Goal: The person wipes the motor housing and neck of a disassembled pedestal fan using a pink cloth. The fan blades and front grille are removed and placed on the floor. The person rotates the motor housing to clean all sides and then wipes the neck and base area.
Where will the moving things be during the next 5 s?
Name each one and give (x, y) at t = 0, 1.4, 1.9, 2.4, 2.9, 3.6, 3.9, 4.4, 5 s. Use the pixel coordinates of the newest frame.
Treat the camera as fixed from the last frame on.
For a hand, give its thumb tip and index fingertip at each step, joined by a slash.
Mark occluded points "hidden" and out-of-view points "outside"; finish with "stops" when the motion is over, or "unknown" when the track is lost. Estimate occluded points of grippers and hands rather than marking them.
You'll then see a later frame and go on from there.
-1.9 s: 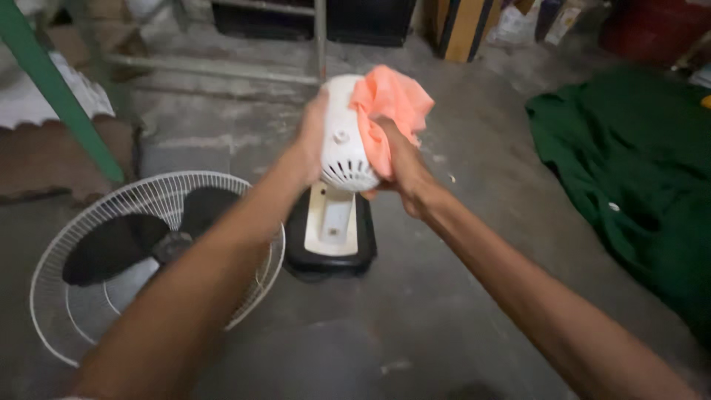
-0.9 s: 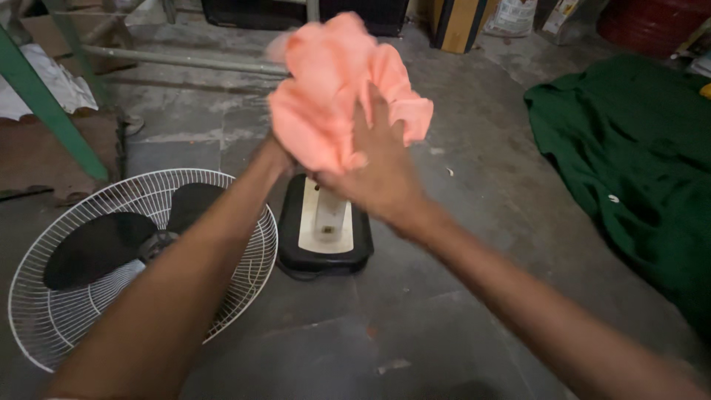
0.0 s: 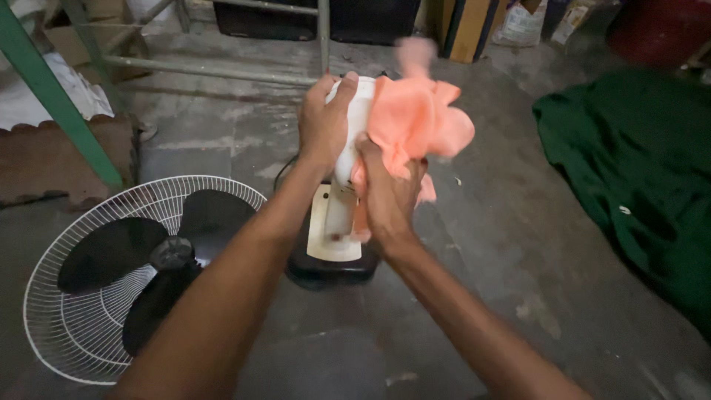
pink cloth: (411, 122) (376, 140) (396, 167) (384, 122) (373, 128) (369, 139) (394, 152) (357, 112) (396, 168)
white fan body with black base: (345, 183) (344, 199) (351, 192) (349, 187) (347, 192) (349, 193) (351, 196) (345, 188) (350, 194)
left hand: (351, 81)/(348, 94) (368, 85)/(354, 90) (368, 84)/(354, 90) (368, 81)/(354, 82) (367, 89)/(354, 83) (367, 80)/(355, 89) (370, 83)/(355, 91) (372, 88)/(362, 86) (366, 82)/(351, 90)
right hand: (371, 145)/(398, 138) (384, 155)/(392, 144) (395, 155)/(378, 147) (383, 121)/(386, 117) (380, 128)/(382, 120) (374, 138)/(377, 131) (389, 120)/(386, 113) (360, 110)/(365, 93) (398, 119)/(393, 117)

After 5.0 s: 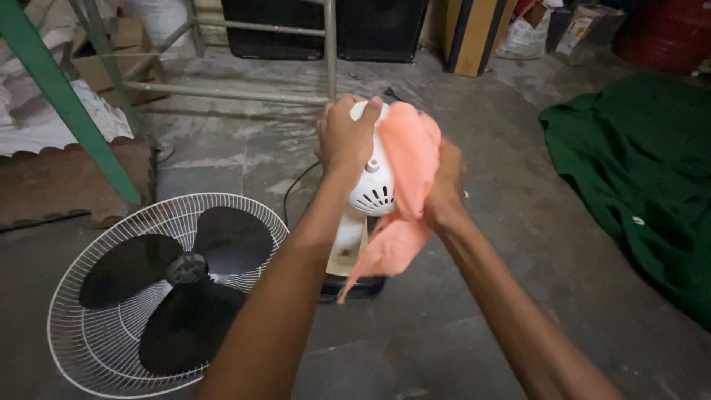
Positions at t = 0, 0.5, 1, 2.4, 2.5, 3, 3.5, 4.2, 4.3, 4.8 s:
pink cloth: (407, 183) (417, 208) (420, 166) (399, 169) (394, 181) (399, 164) (371, 177) (421, 136) (411, 146) (370, 140)
right hand: (409, 137)/(404, 135) (400, 139)/(386, 138) (392, 123)/(378, 123) (405, 123)/(374, 134) (407, 132)/(379, 144) (395, 113)/(379, 124) (365, 151)/(395, 109) (412, 85)/(412, 74) (419, 94)/(403, 77) (384, 155)/(390, 93)

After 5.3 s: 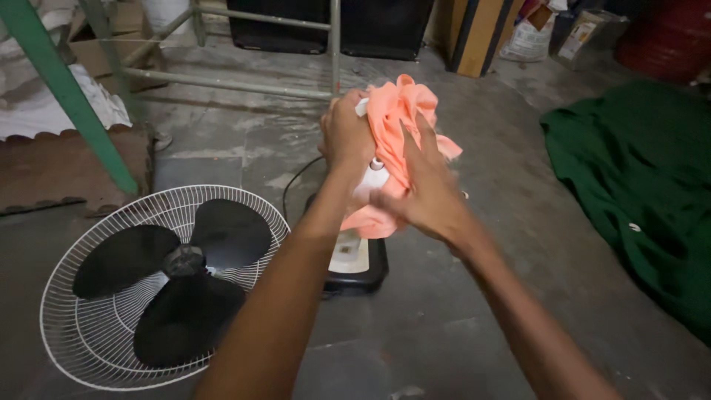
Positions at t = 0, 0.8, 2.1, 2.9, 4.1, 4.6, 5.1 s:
pink cloth: (394, 144) (397, 156) (409, 196) (399, 225) (373, 219) (382, 222) (351, 211)
white fan body with black base: (364, 202) (364, 199) (369, 207) (373, 207) (377, 208) (385, 209) (377, 208)
left hand: (377, 103)/(368, 97) (375, 99)/(366, 95) (377, 101)/(369, 107) (350, 273)/(341, 252) (342, 315)/(343, 272) (347, 304)/(331, 251) (338, 294)/(330, 259)
right hand: (372, 195)/(399, 117) (413, 165)/(419, 152) (386, 165)/(371, 170) (374, 213)/(393, 192) (378, 223)/(377, 224) (365, 229)/(367, 232) (363, 217)/(366, 222)

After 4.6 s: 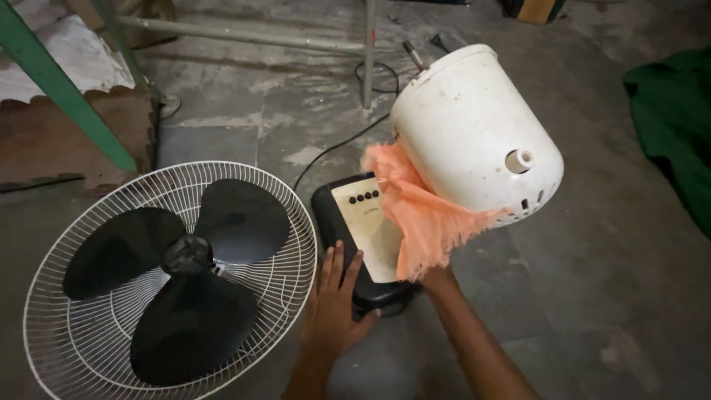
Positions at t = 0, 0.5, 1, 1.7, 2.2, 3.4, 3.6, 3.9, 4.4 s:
pink cloth: (422, 217) (385, 202) (389, 248) (415, 227) (449, 196) (394, 208) (396, 222) (395, 183) (397, 193)
white fan body with black base: (428, 200) (419, 199) (420, 212) (441, 197) (482, 175) (419, 180) (414, 184) (416, 179) (428, 178)
black power cord: (333, 147) (333, 147) (333, 147) (348, 147) (362, 149) (356, 165) (336, 245) stops
left hand: (375, 315)/(357, 250) (364, 301)/(355, 259) (355, 244)/(355, 214) (367, 221)/(346, 192) (400, 283)/(364, 262) (362, 300)/(338, 261) (360, 299)/(338, 266) (346, 261)/(330, 253) (373, 219)/(370, 205)
right hand: (401, 225)/(403, 227) (400, 211)/(403, 217) (404, 255)/(405, 261) (429, 235)/(430, 237) (475, 194)/(480, 190) (395, 216)/(394, 203) (390, 224)/(388, 210) (399, 179)/(416, 152) (401, 196)/(402, 197)

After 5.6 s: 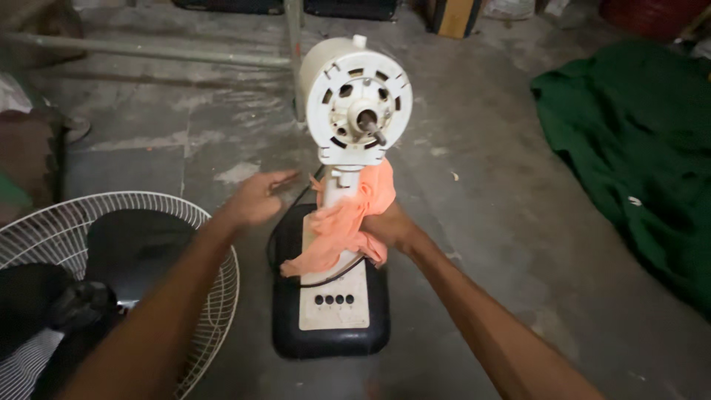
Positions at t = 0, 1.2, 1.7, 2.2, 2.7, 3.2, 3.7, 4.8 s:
pink cloth: (347, 220) (359, 187) (341, 166) (339, 209) (347, 178) (338, 206) (351, 171) (352, 166)
white fan body with black base: (342, 189) (344, 189) (353, 172) (346, 174) (343, 180) (342, 178) (344, 176) (346, 170)
left hand: (284, 199)/(298, 172) (296, 145)/(301, 142) (389, 118)/(370, 33) (405, 89)/(362, 61) (404, 78)/(392, 67) (397, 76)/(383, 66) stops
right hand: (346, 216)/(341, 195) (367, 181)/(359, 156) (339, 165)/(335, 133) (341, 205)/(342, 169) (311, 178)/(321, 170) (322, 202)/(325, 190) (315, 167)/(321, 149) (311, 176)/(326, 149)

